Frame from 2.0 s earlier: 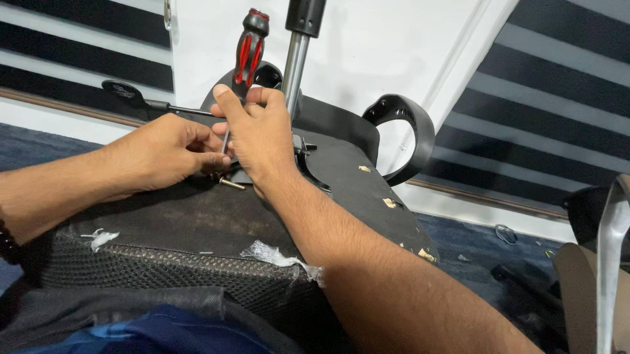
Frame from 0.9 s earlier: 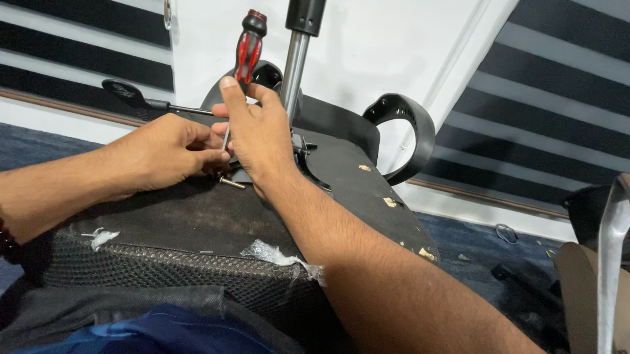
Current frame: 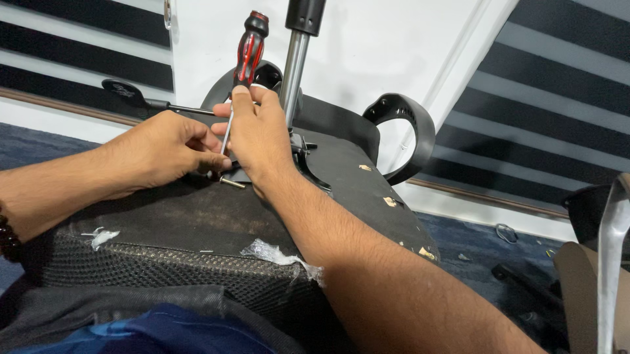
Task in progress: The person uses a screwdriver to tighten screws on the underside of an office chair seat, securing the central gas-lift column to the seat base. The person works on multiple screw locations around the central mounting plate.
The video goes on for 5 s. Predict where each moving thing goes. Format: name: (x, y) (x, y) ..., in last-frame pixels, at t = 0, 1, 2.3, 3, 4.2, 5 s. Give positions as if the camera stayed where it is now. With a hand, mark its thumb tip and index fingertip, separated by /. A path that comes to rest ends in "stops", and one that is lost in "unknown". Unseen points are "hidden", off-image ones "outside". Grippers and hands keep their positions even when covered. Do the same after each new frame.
right hand: (237, 88)/(240, 90) (230, 88)/(244, 94) (227, 86)/(238, 91) (235, 89)/(228, 95) (227, 92)/(242, 93) (219, 100)/(239, 92)

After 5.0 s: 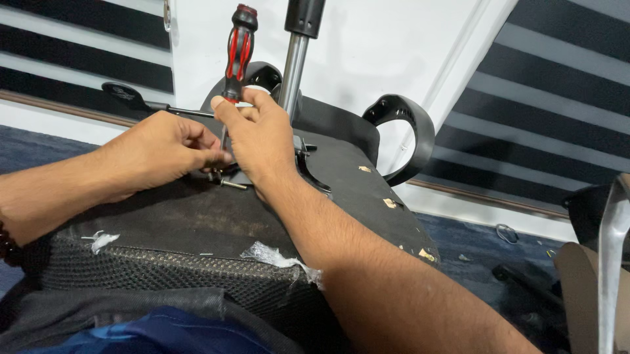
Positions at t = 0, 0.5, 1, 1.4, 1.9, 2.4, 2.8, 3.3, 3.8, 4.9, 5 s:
red and black screwdriver: (236, 69) (236, 70) (235, 73) (228, 69) (219, 68) (223, 68) (222, 66) (229, 69) (233, 72) (223, 69) (229, 70)
right hand: (217, 103)/(238, 95) (215, 113)/(227, 125) (219, 107)/(219, 138) (213, 122)/(223, 127) (215, 120)/(215, 138) (211, 118)/(219, 143) (210, 124)/(216, 128) (215, 116)/(218, 143) (215, 119)/(218, 135) (211, 119)/(217, 139) (215, 119)/(219, 141)

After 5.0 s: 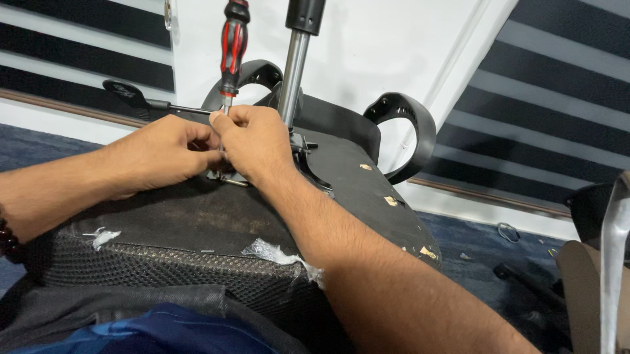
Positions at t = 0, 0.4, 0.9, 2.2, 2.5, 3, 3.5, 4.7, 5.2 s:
red and black screwdriver: (230, 66) (237, 68) (230, 65) (232, 66) (236, 67) (234, 68) (240, 69) (237, 65) (243, 69)
right hand: (216, 116)/(220, 138) (220, 117)/(225, 132) (223, 114)/(223, 131) (218, 113)/(221, 137) (224, 109)/(217, 125) (219, 112)/(225, 139) (226, 109)/(219, 124) (213, 116)/(217, 133) (220, 117)/(222, 133)

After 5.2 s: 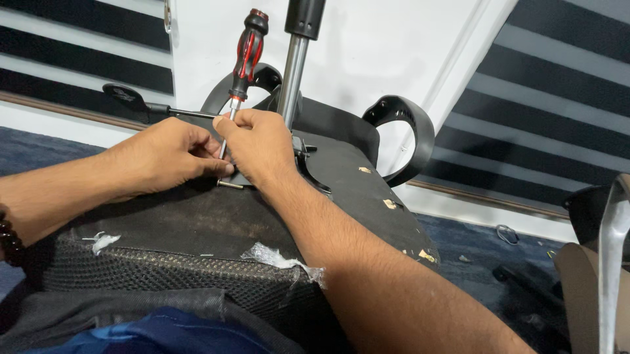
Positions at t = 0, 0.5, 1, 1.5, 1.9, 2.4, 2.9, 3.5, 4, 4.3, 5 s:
red and black screwdriver: (243, 73) (246, 71) (220, 66) (227, 68) (219, 68) (235, 67) (226, 68) (211, 66) (223, 65) (237, 69) (233, 65)
left hand: (232, 167)/(220, 174) (227, 164)/(223, 170) (234, 165)/(210, 177) (230, 168)/(223, 176) (232, 166)/(215, 178) (226, 160)/(227, 166) (233, 165)/(216, 174) (224, 167)/(210, 182) (234, 164)/(204, 181) (231, 168)/(218, 177) (235, 169)/(205, 184)
right hand: (220, 120)/(223, 136) (225, 114)/(219, 139) (210, 114)/(223, 118) (218, 112)/(219, 132) (210, 111)/(215, 131) (222, 112)/(221, 131) (211, 118)/(217, 138) (204, 119)/(220, 125) (216, 114)/(217, 125) (225, 110)/(221, 122) (223, 110)/(225, 115)

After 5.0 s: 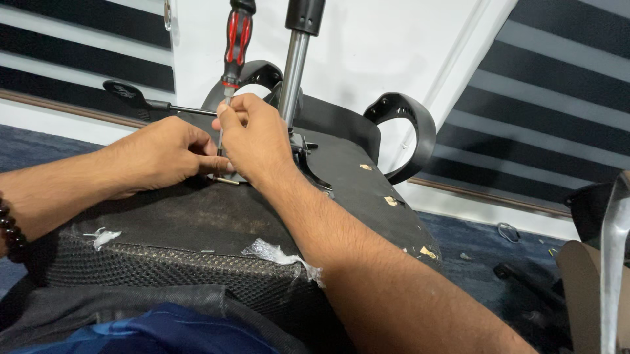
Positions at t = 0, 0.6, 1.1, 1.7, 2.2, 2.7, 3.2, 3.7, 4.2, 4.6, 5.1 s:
red and black screwdriver: (233, 61) (226, 62) (236, 64) (238, 66) (246, 66) (239, 64) (247, 65) (249, 65) (230, 64) stops
left hand: (235, 167)/(205, 181) (231, 158)/(217, 174) (235, 165)/(202, 178) (230, 165)/(225, 167) (232, 164)/(214, 175) (231, 161)/(217, 171) (233, 159)/(223, 167) (231, 158)/(227, 164) (239, 163)/(210, 176) (233, 169)/(212, 180) (231, 167)/(221, 175)
right hand: (224, 107)/(225, 112) (219, 112)/(220, 119) (217, 110)/(231, 141) (221, 106)/(217, 115) (224, 109)/(224, 125) (217, 108)/(228, 135) (223, 110)/(232, 140) (224, 112)/(228, 128) (213, 115)/(229, 117) (220, 114)/(223, 127) (214, 109)/(220, 129)

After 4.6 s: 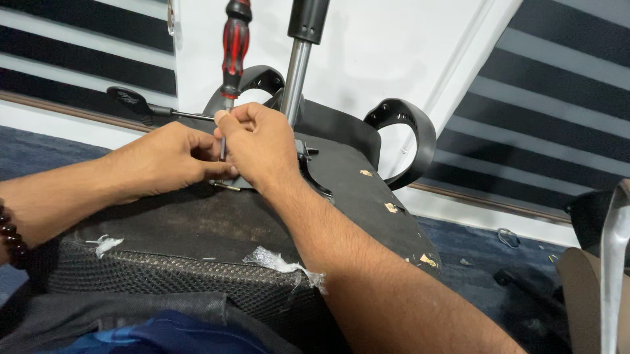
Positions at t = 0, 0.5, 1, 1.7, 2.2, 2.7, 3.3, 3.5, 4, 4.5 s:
red and black screwdriver: (232, 69) (233, 70) (231, 69) (237, 70) (245, 71) (247, 72) (240, 73) (240, 71) (232, 69) (236, 68)
left hand: (235, 173)/(213, 183) (233, 170)/(222, 178) (228, 173)/(221, 177) (235, 166)/(214, 174) (237, 172)/(213, 178) (231, 173)/(237, 170) (238, 179)/(208, 183) (231, 173)/(226, 175) (236, 174)/(207, 181) (231, 170)/(229, 176)
right hand: (222, 118)/(225, 130) (216, 113)/(222, 133) (216, 117)/(220, 131) (220, 114)/(231, 140) (225, 115)/(233, 142) (223, 119)/(230, 129) (217, 120)/(221, 129) (217, 122)/(224, 127) (217, 117)/(230, 122) (222, 109)/(223, 119)

